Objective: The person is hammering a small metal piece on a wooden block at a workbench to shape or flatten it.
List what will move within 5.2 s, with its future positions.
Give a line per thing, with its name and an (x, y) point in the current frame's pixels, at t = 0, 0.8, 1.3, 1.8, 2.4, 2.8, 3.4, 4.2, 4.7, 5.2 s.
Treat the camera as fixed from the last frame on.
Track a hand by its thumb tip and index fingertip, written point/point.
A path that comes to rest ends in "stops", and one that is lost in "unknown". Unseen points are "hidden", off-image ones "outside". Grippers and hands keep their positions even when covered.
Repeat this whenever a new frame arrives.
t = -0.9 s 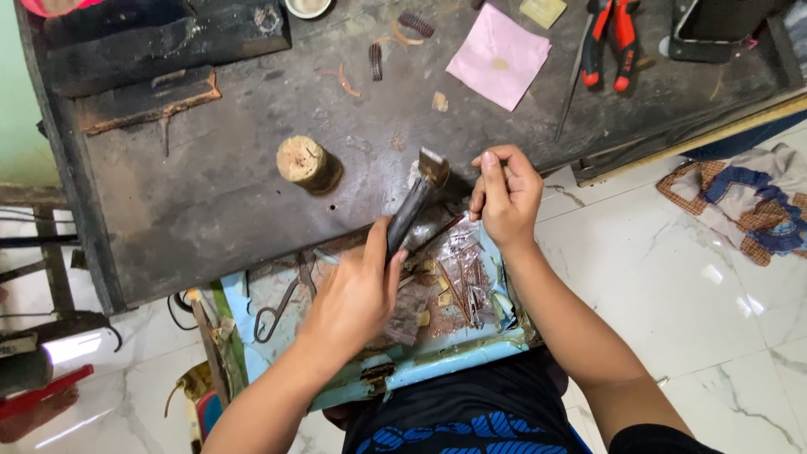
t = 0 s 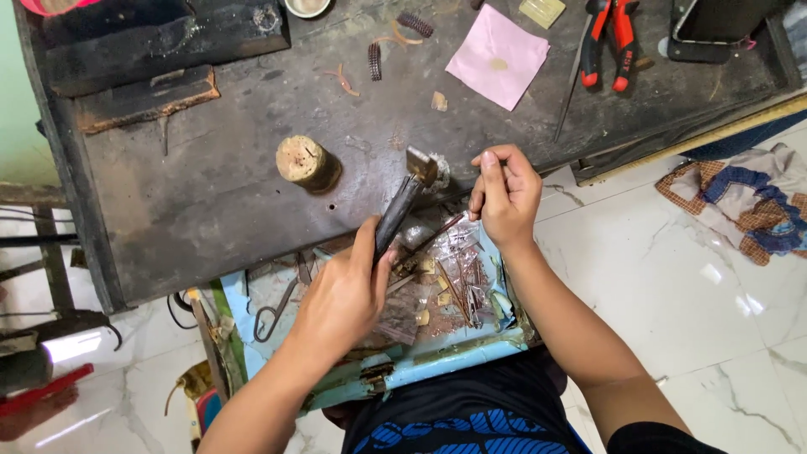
black-handled hammer: (393, 216) (385, 223) (387, 220) (374, 219) (390, 196) (399, 199) (390, 215) (394, 202) (388, 214) (390, 218)
left hand: (392, 259)/(381, 225) (384, 260)/(373, 229) (386, 262)/(375, 231) (374, 263)/(363, 231) (392, 239)/(379, 211) (397, 239)/(383, 209) (391, 255)/(379, 224) (392, 245)/(381, 213) (388, 253)/(376, 222) (389, 257)/(377, 226)

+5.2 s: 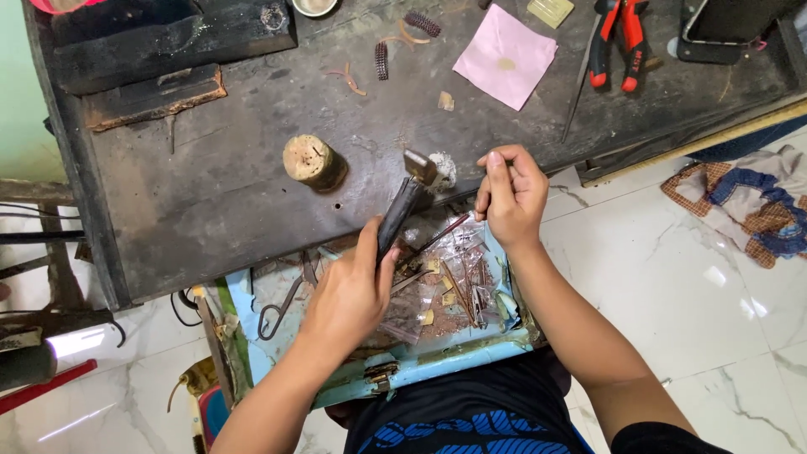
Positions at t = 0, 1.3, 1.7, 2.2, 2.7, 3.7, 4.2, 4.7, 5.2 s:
black-handled hammer: (396, 216) (395, 211) (393, 204) (362, 217) (365, 215) (372, 207) (357, 221) (390, 243) (513, 243)
left hand: (394, 254)/(382, 223) (389, 252)/(382, 224) (390, 241)/(383, 216) (355, 250)/(378, 228) (364, 252)/(375, 224) (370, 247)/(376, 219) (340, 255)/(373, 241) (379, 304)/(394, 293) (384, 291)/(369, 281)
right hand: (495, 153)/(478, 166) (494, 155)/(478, 168) (495, 155)/(478, 167) (496, 156)/(479, 170) (495, 155)/(478, 169) (496, 155)/(479, 168) (496, 156)/(478, 171) (395, 264)/(376, 246) (494, 250)/(494, 244)

